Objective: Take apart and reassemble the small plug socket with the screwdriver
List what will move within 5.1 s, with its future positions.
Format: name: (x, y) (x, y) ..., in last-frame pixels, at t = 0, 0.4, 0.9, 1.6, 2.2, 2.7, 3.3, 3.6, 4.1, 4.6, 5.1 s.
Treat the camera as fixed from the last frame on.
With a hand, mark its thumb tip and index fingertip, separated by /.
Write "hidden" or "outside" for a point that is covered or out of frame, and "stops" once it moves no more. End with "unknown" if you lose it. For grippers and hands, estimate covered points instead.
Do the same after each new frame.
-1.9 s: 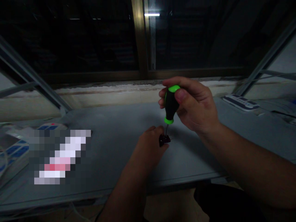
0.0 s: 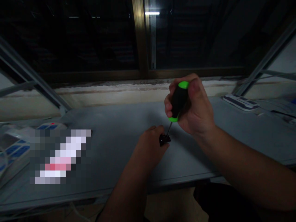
green and black screwdriver: (177, 105) (191, 101) (177, 117) (171, 124) (174, 120) (206, 90) (184, 109) (185, 108) (172, 113) (171, 114) (177, 103)
black plug socket body: (165, 139) (165, 139) (164, 139) (160, 132) (156, 130) (159, 137) (160, 142) stops
white round socket cap: hidden hidden hidden hidden (167, 130) (163, 131) (167, 140) (167, 140) (168, 139) (167, 139) (168, 136)
left hand: (166, 144)/(165, 141) (167, 145)/(165, 140) (164, 142)/(163, 136) (164, 137)/(163, 129) (167, 132)/(164, 131) (162, 140)/(163, 124) (169, 144)/(168, 139) (167, 145)/(167, 139) (168, 144)/(167, 139) (167, 144)/(166, 138) (170, 141)/(168, 138)
right hand: (193, 76)/(180, 85) (214, 64)/(195, 78) (170, 125)/(169, 124) (168, 132)/(168, 131) (174, 125)/(175, 126) (223, 66)/(216, 72) (198, 81)/(181, 105) (201, 78)/(180, 104) (166, 94)/(163, 108) (167, 103)/(176, 101) (181, 81)/(187, 79)

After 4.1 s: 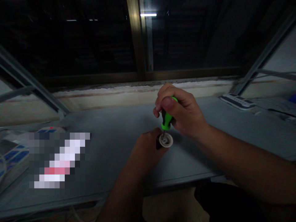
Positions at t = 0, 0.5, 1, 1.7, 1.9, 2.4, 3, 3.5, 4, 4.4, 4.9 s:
green and black screwdriver: (167, 117) (166, 118) (172, 106) (163, 96) (172, 95) (171, 97) (166, 102) (167, 102) (170, 98) (175, 97) (169, 101)
white round socket cap: (166, 141) (165, 141) (166, 137) (168, 137) (167, 136) (167, 136) (167, 138) (167, 137) (166, 137) (163, 136) (163, 135)
left hand: (167, 146)/(165, 140) (166, 145)/(165, 140) (168, 143)/(166, 140) (172, 142)/(168, 138) (170, 142)/(167, 136) (171, 141)/(168, 134) (170, 143)/(167, 134) (170, 142)/(168, 134) (169, 141)/(169, 133) (166, 140)/(165, 132) (166, 139)/(163, 132)
right hand: (161, 98)/(158, 112) (161, 107)/(171, 104) (173, 87)/(181, 83) (166, 61)/(151, 70) (188, 63)/(183, 70) (172, 83)/(178, 77) (163, 80)/(156, 81) (172, 75)/(159, 81) (175, 70)/(164, 78) (182, 59)/(175, 80) (181, 90)/(173, 95)

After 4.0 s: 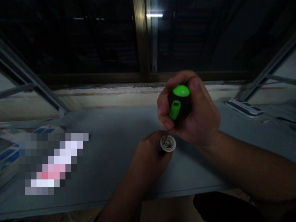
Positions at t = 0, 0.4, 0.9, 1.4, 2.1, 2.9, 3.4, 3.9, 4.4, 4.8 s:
green and black screwdriver: (176, 109) (183, 107) (178, 118) (195, 108) (196, 109) (174, 108) (176, 109) (181, 109) (182, 108) (184, 106)
white round socket cap: (168, 144) (165, 142) (164, 142) (164, 141) (165, 140) (163, 141) stops
left hand: (170, 148)/(171, 140) (167, 147)/(167, 138) (168, 146)/(165, 139) (169, 145)/(166, 137) stops
right hand: (183, 76)/(172, 86) (194, 65)/(184, 88) unknown

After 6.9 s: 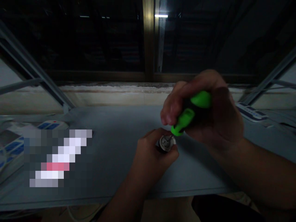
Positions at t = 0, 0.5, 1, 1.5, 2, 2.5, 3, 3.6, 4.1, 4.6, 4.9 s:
green and black screwdriver: (190, 113) (193, 116) (201, 110) (207, 107) (205, 105) (202, 107) (206, 105) (237, 80) (173, 122) (177, 112) (177, 115)
black plug socket body: (160, 147) (160, 146) (160, 146) (161, 146) (161, 145) (162, 146) (162, 146) (163, 145) (161, 141) stops
white round socket cap: (167, 143) (167, 143) (166, 142) (167, 141) (167, 141) (168, 141) (168, 141) (169, 139) (168, 135) (176, 124) (176, 124)
left hand: (174, 147)/(173, 139) (174, 147)/(174, 140) (173, 146)/(173, 136) (174, 146)/(175, 137) (174, 145)/(174, 137) (174, 146)/(175, 138) (173, 144)/(175, 136) (170, 147)/(175, 132) (171, 142)/(165, 126) (165, 142)/(164, 129) (164, 143)/(166, 132)

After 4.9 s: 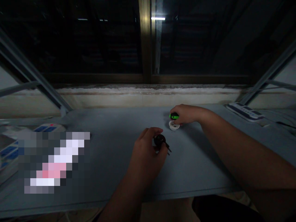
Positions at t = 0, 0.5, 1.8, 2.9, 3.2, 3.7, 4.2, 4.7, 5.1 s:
black plug socket body: (160, 141) (160, 144) (160, 138) (163, 133) (163, 133) (164, 133) (167, 129) (164, 127) (163, 128)
black socket cover half: hidden hidden hidden (156, 140) (157, 139) (157, 140) (148, 145) (150, 151) (150, 151)
small green switch button: hidden hidden (157, 134) (166, 129) (166, 129) (166, 128) (166, 123) (165, 121) (168, 125)
metal plug prong piece: hidden hidden hidden hidden hidden hidden (168, 137) (164, 135) (154, 133)
left hand: (162, 144)/(163, 133) (163, 146)/(166, 141) (163, 142)/(160, 125) (168, 140)/(167, 128) (167, 141)/(166, 127) (166, 140)/(166, 126) (151, 146)/(154, 138) (164, 142)/(159, 129) (161, 139)/(156, 131)
right hand: (174, 124)/(175, 122) (173, 117)/(171, 113) (165, 138)/(163, 137) (169, 140)/(165, 128) (169, 141)/(165, 130) (168, 139)/(166, 130) (170, 126)/(164, 123) (169, 125)/(163, 120) (170, 129)/(167, 122)

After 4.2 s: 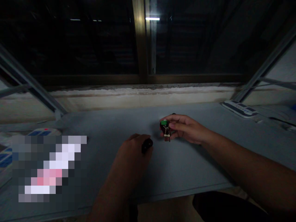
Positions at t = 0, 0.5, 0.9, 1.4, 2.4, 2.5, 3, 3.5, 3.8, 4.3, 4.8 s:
black plug socket body: (165, 128) (163, 127) (161, 128) (159, 133) (161, 128) (161, 129) (160, 129) (158, 136) (158, 137) (159, 130) (155, 137)
black socket cover half: (147, 146) (149, 152) (149, 152) (149, 152) (149, 152) (149, 152) (149, 152) (149, 152) (149, 152) (149, 152) hidden
small green switch button: (164, 123) (164, 121) (166, 125) (164, 133) hidden hidden hidden hidden (163, 152) stops
metal plug prong piece: (167, 137) (162, 135) (152, 134) (150, 134) (151, 134) hidden hidden hidden hidden hidden hidden
left hand: (150, 147)/(153, 139) (163, 141)/(158, 129) (160, 139)/(155, 131) (153, 137)/(151, 136) (151, 137)/(149, 139) (147, 137)/(146, 140) (145, 141)/(143, 134) (153, 141)/(155, 138) (153, 143)/(154, 140) (147, 138)/(147, 132) (156, 143)/(158, 135)
right hand: (168, 126)/(162, 123) (167, 124)/(161, 120) (168, 129)/(165, 122) (165, 134)/(160, 127) (164, 129)/(164, 127) (164, 130)/(164, 126) (163, 133)/(161, 128) (162, 143)/(157, 135) (162, 144)/(157, 138) (164, 136)/(162, 131) (163, 142)/(160, 137)

